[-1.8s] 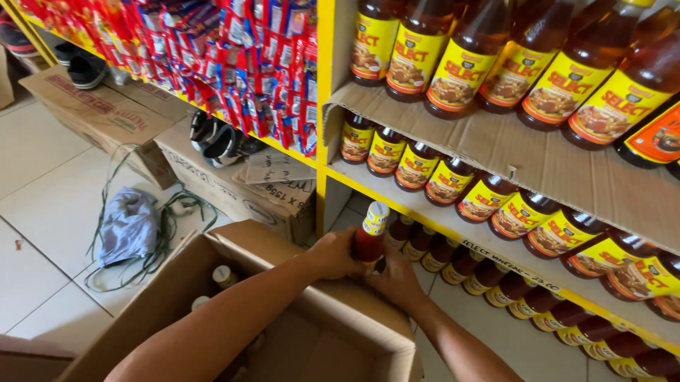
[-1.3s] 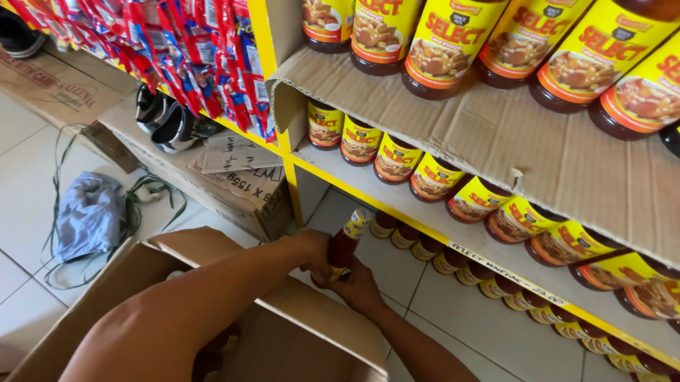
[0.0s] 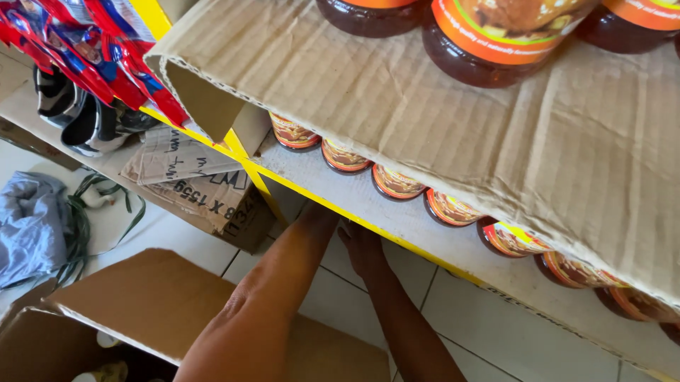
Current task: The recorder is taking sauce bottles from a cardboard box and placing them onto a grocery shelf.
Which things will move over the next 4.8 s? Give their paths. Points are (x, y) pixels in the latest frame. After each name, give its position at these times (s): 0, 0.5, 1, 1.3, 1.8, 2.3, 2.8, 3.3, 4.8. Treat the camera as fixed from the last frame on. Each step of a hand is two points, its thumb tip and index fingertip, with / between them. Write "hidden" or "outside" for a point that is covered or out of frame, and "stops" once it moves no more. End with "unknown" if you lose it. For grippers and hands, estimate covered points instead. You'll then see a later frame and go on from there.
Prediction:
left hand: (296, 263)/(304, 245) (265, 302)/(276, 281) (264, 303)/(277, 283) (261, 304)/(275, 284) (337, 240)/(351, 223) (260, 317)/(289, 281) outside outside outside
right hand: (341, 230)/(344, 213) (355, 213)/(351, 202) (346, 217)/(347, 201) (359, 211)/(353, 201) (347, 245)/(353, 221) (368, 311)/(361, 285) outside outside outside/(231, 358)

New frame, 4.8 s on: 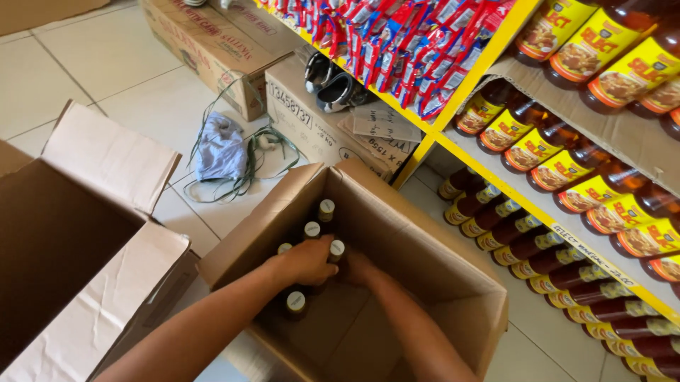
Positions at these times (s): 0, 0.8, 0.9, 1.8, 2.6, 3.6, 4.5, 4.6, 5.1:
red ketchup bottle with yellow neck label: (335, 260) (390, 272) (425, 266) (537, 268) (470, 238) (466, 231) (461, 227) (465, 225) (485, 225)
left hand: (334, 269)/(329, 240) (371, 298)/(374, 234) (397, 304)/(406, 242) (510, 292)/(520, 255) (452, 249)/(452, 237) (452, 244)/(446, 235) (439, 248)/(432, 239) (446, 239)/(432, 229) (451, 233)/(461, 213)
right hand: (337, 275)/(337, 260) (389, 303)/(379, 269) (410, 309)/(402, 273) (515, 290)/(534, 261) (461, 250)/(475, 234) (458, 235)/(478, 224) (454, 241)/(476, 236) (457, 246)/(476, 242) (518, 247)/(515, 250)

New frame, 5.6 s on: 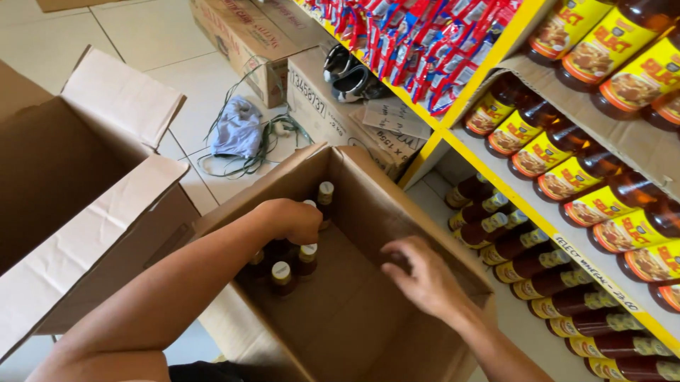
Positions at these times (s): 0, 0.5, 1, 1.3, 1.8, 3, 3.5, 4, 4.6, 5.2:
red ketchup bottle with yellow neck label: (306, 261) (306, 261) (312, 258) (316, 254) (345, 223) (592, 286) (542, 291) (506, 262) (490, 252) (492, 249)
left hand: (311, 239)/(306, 238) (308, 255)/(307, 255) (313, 259)/(314, 255) (316, 259)/(318, 251) (339, 262)/(347, 226) (542, 308)/(532, 265) (509, 311)/(495, 281) (481, 282)/(469, 254) (476, 269)/(467, 244) (476, 266)/(465, 242)
right hand: (385, 268)/(388, 249) (347, 270)/(341, 244) (308, 283)/(312, 261) (313, 279)/(315, 259) (349, 262)/(347, 239) (546, 316)/(560, 279) (507, 313)/(520, 290) (476, 281)/(488, 263) (469, 265)/(480, 250) (472, 263)/(482, 253)

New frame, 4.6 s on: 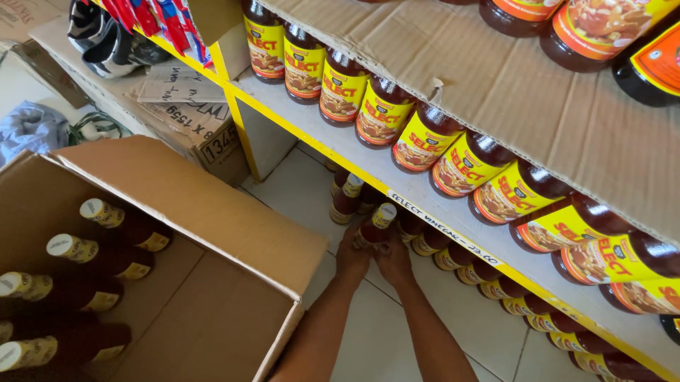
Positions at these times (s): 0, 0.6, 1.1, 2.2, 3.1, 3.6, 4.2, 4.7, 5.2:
red ketchup bottle with yellow neck label: (373, 228) (375, 224) (376, 218) (363, 216) stops
red ketchup bottle with yellow neck label: (68, 347) (68, 347) (68, 347) (68, 347) (91, 331) (83, 335) (63, 318) (184, 376) (394, 322)
left hand: (374, 249)/(362, 220) (374, 245)/(359, 219) (373, 238)/(358, 229) (428, 339)/(425, 276) (81, 366)/(98, 350) (61, 353)/(77, 321) outside/(59, 316) outside/(170, 354) (377, 375)/(363, 311)
right hand: (371, 245)/(382, 223) (373, 241)/(384, 226) (372, 238)/(385, 226) (398, 283)/(402, 273) (133, 342)/(131, 297) (103, 344)/(100, 312) outside/(58, 338) outside/(190, 360) outside/(385, 326)

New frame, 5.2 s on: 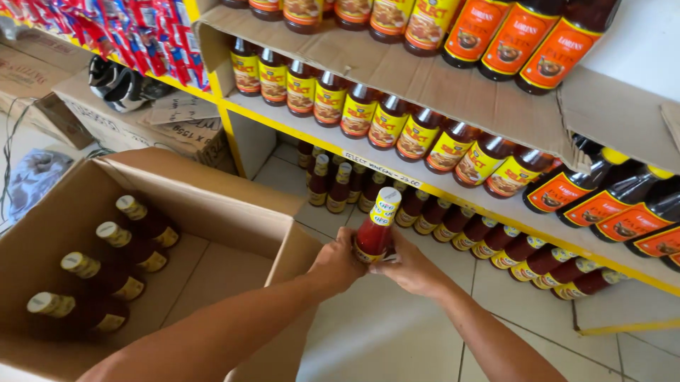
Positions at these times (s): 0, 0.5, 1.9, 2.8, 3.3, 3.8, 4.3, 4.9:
red ketchup bottle with yellow neck label: (376, 228) (376, 235) (359, 206) (360, 199) stops
red ketchup bottle with yellow neck label: (149, 222) (149, 222) (149, 222) (149, 222) (149, 222) (155, 221) (160, 220) (179, 220)
left hand: (373, 269)/(355, 233) (374, 261)/(362, 242) (360, 220)/(347, 200) (370, 217)/(350, 208) (400, 228)/(383, 195) (174, 203)/(173, 178) (163, 198)/(161, 196) (163, 207)/(154, 199)
right hand: (372, 271)/(371, 235) (375, 262)/(375, 234) (360, 223)/(364, 205) (367, 220)/(368, 212) (381, 220)/(373, 213) (317, 234)/(314, 214) (185, 248)/(186, 225) (185, 253)/(187, 229)

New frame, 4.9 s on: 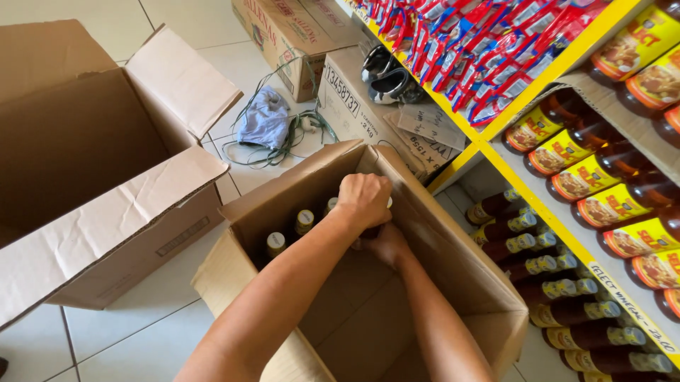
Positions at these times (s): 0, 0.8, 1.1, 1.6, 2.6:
red ketchup bottle with yellow neck label: (374, 220) (529, 263) (647, 339) (582, 378) (527, 325)
left hand: (382, 209)/(378, 196) (483, 299)/(506, 247) (592, 379)/(615, 321) outside/(565, 365) (522, 346)/(517, 322)
right hand: (354, 248)/(360, 224) (501, 303)/(504, 272) (610, 378)/(612, 334) outside (522, 346)/(536, 328)

